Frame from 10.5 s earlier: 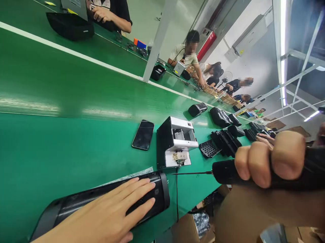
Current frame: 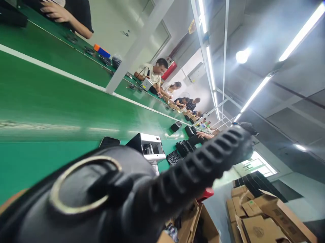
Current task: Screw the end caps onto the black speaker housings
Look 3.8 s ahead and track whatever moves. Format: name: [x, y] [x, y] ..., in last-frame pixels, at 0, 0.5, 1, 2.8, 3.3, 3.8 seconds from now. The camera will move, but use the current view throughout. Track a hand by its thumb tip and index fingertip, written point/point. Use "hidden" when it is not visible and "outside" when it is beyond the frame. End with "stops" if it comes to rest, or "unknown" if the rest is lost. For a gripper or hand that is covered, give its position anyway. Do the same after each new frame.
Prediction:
black electric screwdriver: hidden [113, 178] [226, 160] hidden hidden [218, 179]

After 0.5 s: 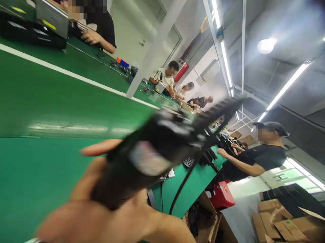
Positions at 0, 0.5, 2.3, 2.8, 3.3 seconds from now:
black electric screwdriver: [137, 164] [248, 158] hidden hidden [238, 173]
black cylindrical speaker housing: hidden [96, 227] hidden hidden [84, 240]
right hand: [96, 197]/[100, 147] [227, 145]/[237, 140] unknown

